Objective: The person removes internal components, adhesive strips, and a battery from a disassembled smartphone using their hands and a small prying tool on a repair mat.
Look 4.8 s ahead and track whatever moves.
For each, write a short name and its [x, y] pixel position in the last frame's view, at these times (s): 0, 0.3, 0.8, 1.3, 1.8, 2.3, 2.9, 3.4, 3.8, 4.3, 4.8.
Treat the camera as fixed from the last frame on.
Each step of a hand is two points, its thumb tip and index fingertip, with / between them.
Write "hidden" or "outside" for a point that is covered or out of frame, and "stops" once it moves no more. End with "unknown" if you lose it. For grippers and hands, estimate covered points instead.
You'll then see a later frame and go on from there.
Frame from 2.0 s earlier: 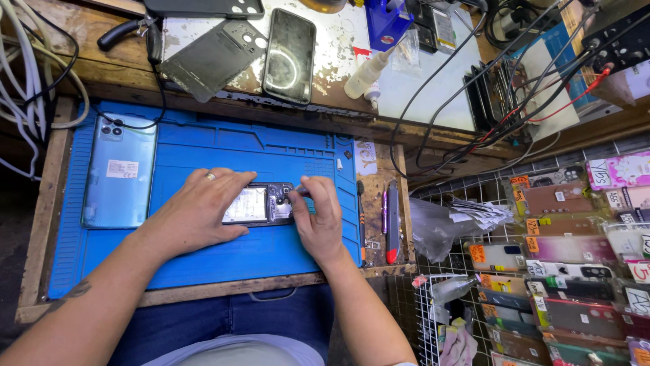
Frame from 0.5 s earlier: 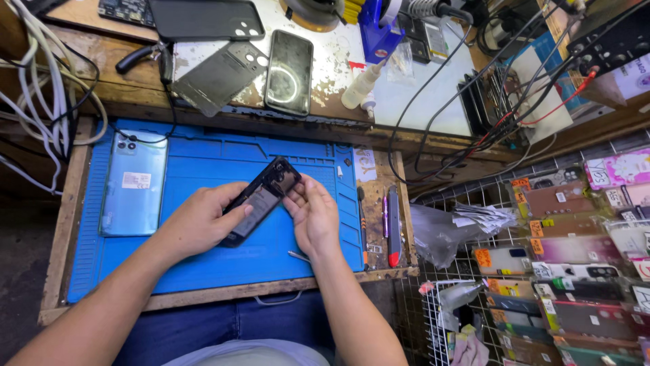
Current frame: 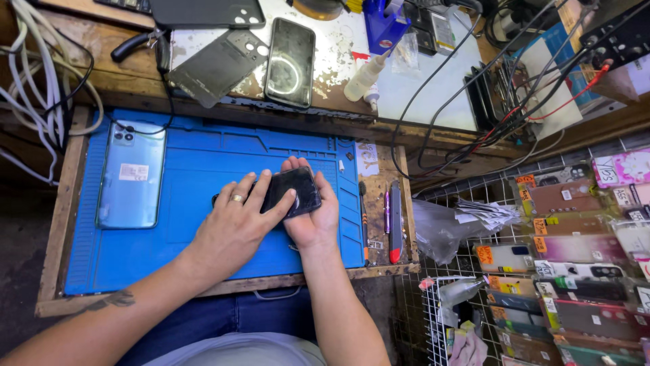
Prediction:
black smartphone with back cover removed: [270, 199] [272, 199] [192, 158] [170, 149] [171, 144] [176, 150] [188, 163] [179, 172] [195, 195] [234, 217] [234, 198]
small silver precision screwdriver: [295, 248] [295, 248] [295, 248] [295, 248] [295, 248] [295, 248] [295, 248] [295, 248] [295, 248] [310, 211] [304, 191]
left hand: [263, 220]/[290, 190] [264, 222]/[290, 191] [191, 178]/[200, 142] [161, 162]/[186, 130] [158, 158]/[183, 124] [172, 157]/[190, 132] [185, 155]/[202, 143] [183, 167]/[197, 150] [203, 192]/[216, 178] [234, 220]/[252, 194] [238, 228]/[254, 176]
right hand: [318, 169]/[300, 155] [310, 164]/[292, 155] [242, 130]/[231, 127] [196, 131]/[187, 114] [215, 130]/[193, 110] [243, 125]/[237, 114] [246, 171]/[248, 166] [228, 135]/[226, 129] [283, 223]/[285, 206] [309, 227]/[311, 215] [308, 193]/[305, 186]

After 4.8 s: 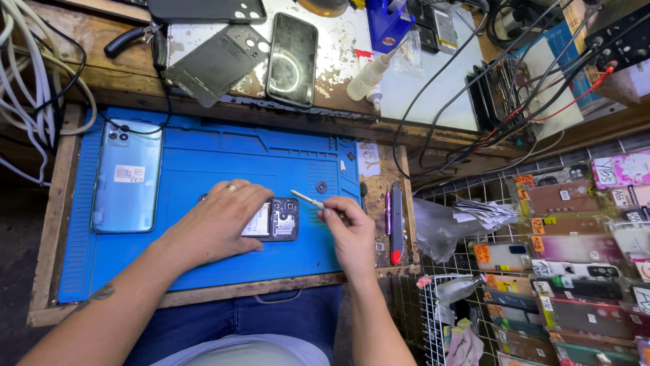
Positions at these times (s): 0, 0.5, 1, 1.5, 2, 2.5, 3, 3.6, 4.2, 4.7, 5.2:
black smartphone with back cover removed: [252, 219] [266, 222] [274, 230] [276, 239] [273, 241] [275, 248] [272, 256] [276, 251] [275, 249] [266, 238] [271, 237]
small silver precision screwdriver: [315, 202] [322, 215] [331, 224] [335, 231] [330, 234] [333, 241] [332, 249] [334, 244] [337, 212] [327, 203] [331, 202]
left hand: [257, 250]/[272, 196] [288, 199]/[282, 198] [294, 211]/[290, 206] [299, 212]/[293, 211] [294, 216]/[292, 215] [295, 225]/[296, 222] [295, 235]/[295, 231] [296, 230]/[298, 226] [287, 243]/[288, 228] [277, 233]/[281, 216] [283, 232]/[286, 215]
right hand: [326, 211]/[323, 204] [329, 229]/[328, 220] [338, 240]/[337, 230] [342, 247]/[342, 235] [333, 246]/[335, 231] [335, 253]/[337, 238] [335, 262]/[337, 247] [339, 256]/[340, 241] [326, 220]/[353, 193] [313, 208]/[338, 184] [316, 206]/[340, 182]

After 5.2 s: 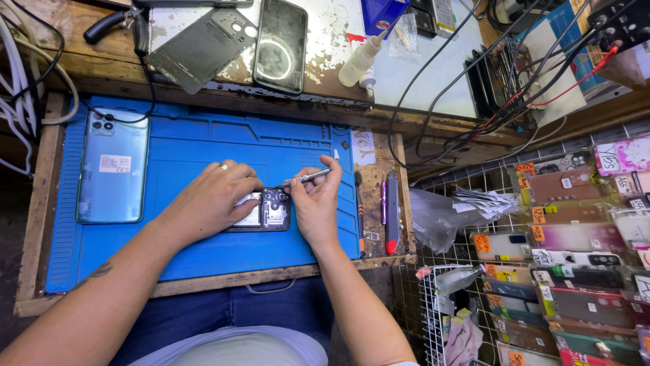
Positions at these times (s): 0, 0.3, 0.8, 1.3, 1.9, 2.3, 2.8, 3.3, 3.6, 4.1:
black smartphone with back cover removed: [245, 210] [251, 213] [250, 219] [252, 223] [247, 221] [241, 216] [229, 213] [227, 215] [226, 212] [231, 198]
small silver precision screwdriver: [308, 177] [316, 180] [326, 190] [328, 195] [321, 197] [295, 187] [284, 186] [269, 194] [268, 190] [279, 169]
left hand: [257, 205]/[261, 189] [269, 202]/[267, 193] [275, 195]/[272, 194] [282, 199]/[276, 197] [276, 197]/[269, 196] [249, 201]/[249, 188] [238, 201]/[238, 189] [237, 205]/[239, 190] [240, 223]/[247, 196] [245, 210]/[244, 186]
right hand: [292, 180]/[317, 156] [301, 182]/[327, 159] [315, 191]/[343, 169] [315, 197]/[344, 174] [306, 201]/[340, 175] [282, 194]/[311, 167] [273, 194]/[298, 168] [267, 199]/[274, 180] [268, 196]/[279, 172] [273, 178]/[287, 149]

